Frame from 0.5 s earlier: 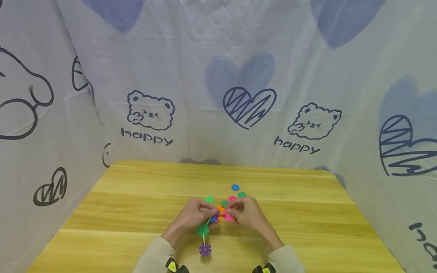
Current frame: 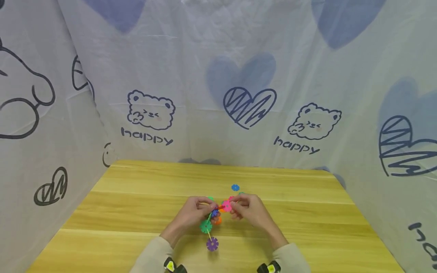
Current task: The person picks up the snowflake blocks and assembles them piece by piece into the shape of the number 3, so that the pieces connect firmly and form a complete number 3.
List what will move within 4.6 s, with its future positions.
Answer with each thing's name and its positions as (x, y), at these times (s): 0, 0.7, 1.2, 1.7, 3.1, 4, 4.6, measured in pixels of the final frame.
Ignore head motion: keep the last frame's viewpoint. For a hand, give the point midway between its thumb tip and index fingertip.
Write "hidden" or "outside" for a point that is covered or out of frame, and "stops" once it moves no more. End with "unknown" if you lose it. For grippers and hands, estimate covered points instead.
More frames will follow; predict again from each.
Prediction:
multicolored snowflake block chain: (208, 224) (212, 230) (203, 228) (196, 227) (201, 227) (202, 227) (206, 225)
pink snowflake block: (227, 206) (224, 208) (214, 206) (207, 205) (212, 206) (212, 205) (215, 203)
orange snowflake block: (217, 220) (217, 220) (217, 220) (217, 219) (222, 207) (221, 206) (224, 202)
left hand: (216, 202) (220, 203) (211, 201) (205, 201) (210, 201) (211, 201) (213, 200)
right hand: (227, 200) (224, 200) (224, 207) (213, 215) (220, 202) stops

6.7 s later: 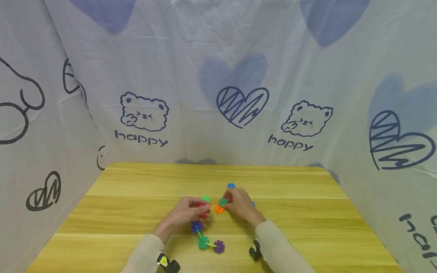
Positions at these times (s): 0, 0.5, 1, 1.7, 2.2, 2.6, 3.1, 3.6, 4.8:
pink snowflake block: (203, 209) (202, 210) (204, 210) (204, 211) (205, 215) (206, 219) (206, 220) (198, 221) (197, 220)
green snowflake block: (223, 202) (224, 203) (224, 200) (219, 205) (218, 205) (217, 208) (218, 211) (210, 208) (208, 207)
right hand: (221, 199) (226, 200) (224, 196) (216, 198) (216, 200) (216, 201) (215, 204) (212, 201) (217, 204)

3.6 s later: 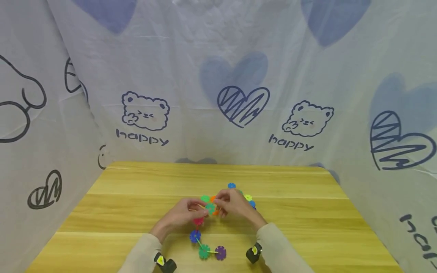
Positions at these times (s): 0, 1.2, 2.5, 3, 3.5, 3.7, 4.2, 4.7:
orange snowflake block: (216, 212) (218, 209) stops
right hand: (213, 200) (218, 203) (221, 201) (219, 202) stops

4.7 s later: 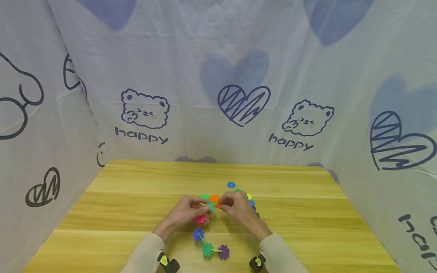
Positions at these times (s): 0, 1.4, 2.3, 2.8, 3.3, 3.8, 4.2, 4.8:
multicolored snowflake block chain: (199, 234) (191, 237) (198, 237) (198, 238) (198, 237) (201, 236) (199, 236) (199, 239)
pink snowflake block: (201, 219) (187, 224) (195, 224) (197, 223) (196, 222) (197, 222) (195, 223) (198, 226)
green snowflake block: (211, 206) (193, 207) (203, 207) (205, 207) (205, 205) (205, 205) (203, 207) (209, 210)
orange snowflake block: (218, 206) (201, 206) (211, 207) (213, 208) (213, 206) (212, 206) (211, 208) (216, 214)
light blue snowflake block: hidden (250, 217) (227, 205) (222, 206) (220, 206) (220, 206) (218, 208) hidden
left hand: (209, 201) (200, 202) (209, 205) (211, 205) (211, 204) (208, 207) (207, 208) (213, 211)
right hand: (217, 202) (246, 212) (225, 198) (219, 199) (219, 199) (218, 199) (216, 201) (215, 204)

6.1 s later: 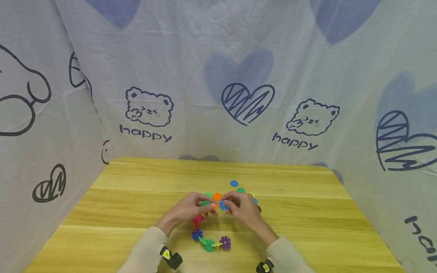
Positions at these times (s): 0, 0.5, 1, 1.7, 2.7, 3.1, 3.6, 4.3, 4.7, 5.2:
multicolored snowflake block chain: (197, 233) (197, 235) (197, 234) (195, 232) (196, 211) (194, 209) (194, 209) (202, 211) (206, 213) (206, 213)
pink snowflake block: (198, 219) (197, 222) (197, 221) (197, 220) (201, 197) (202, 199) (200, 201) (206, 205) (208, 207) (209, 210)
green snowflake block: (206, 203) (205, 205) (206, 204) (206, 203) (215, 196) (215, 205) (212, 208) (217, 215) (220, 219) (220, 222)
orange snowflake block: (216, 206) (216, 208) (217, 207) (216, 208) (221, 201) (218, 214) (213, 216) (218, 224) (221, 227) (219, 230)
light blue snowflake block: (223, 205) (222, 207) (224, 207) (222, 207) (224, 208) (220, 221) (214, 225) (218, 233) (221, 236) (219, 239)
brown snowflake block: (259, 209) (259, 209) (259, 209) (259, 209) (259, 209) (259, 209) (253, 209) (245, 208) (230, 210) (226, 216)
left hand: (215, 203) (216, 204) (215, 204) (217, 204) (210, 194) (212, 201) (209, 204) (214, 211) (217, 213) (217, 216)
right hand: (221, 198) (220, 201) (221, 199) (220, 200) (225, 203) (223, 213) (250, 202) (243, 204) (228, 206) (224, 211)

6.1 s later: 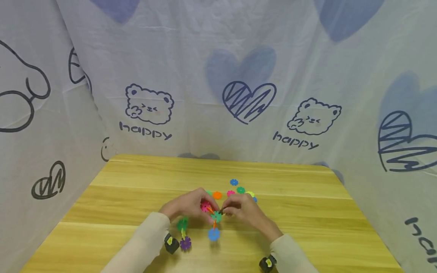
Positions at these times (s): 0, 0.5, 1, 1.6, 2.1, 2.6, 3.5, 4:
dark blue snowflake block: (252, 207) (252, 207) (252, 207) (252, 207) (252, 207) (252, 205) (244, 204) (225, 204)
right hand: (221, 207) (222, 207) (223, 208) (225, 202) (241, 195) (247, 203) (239, 198) (223, 199)

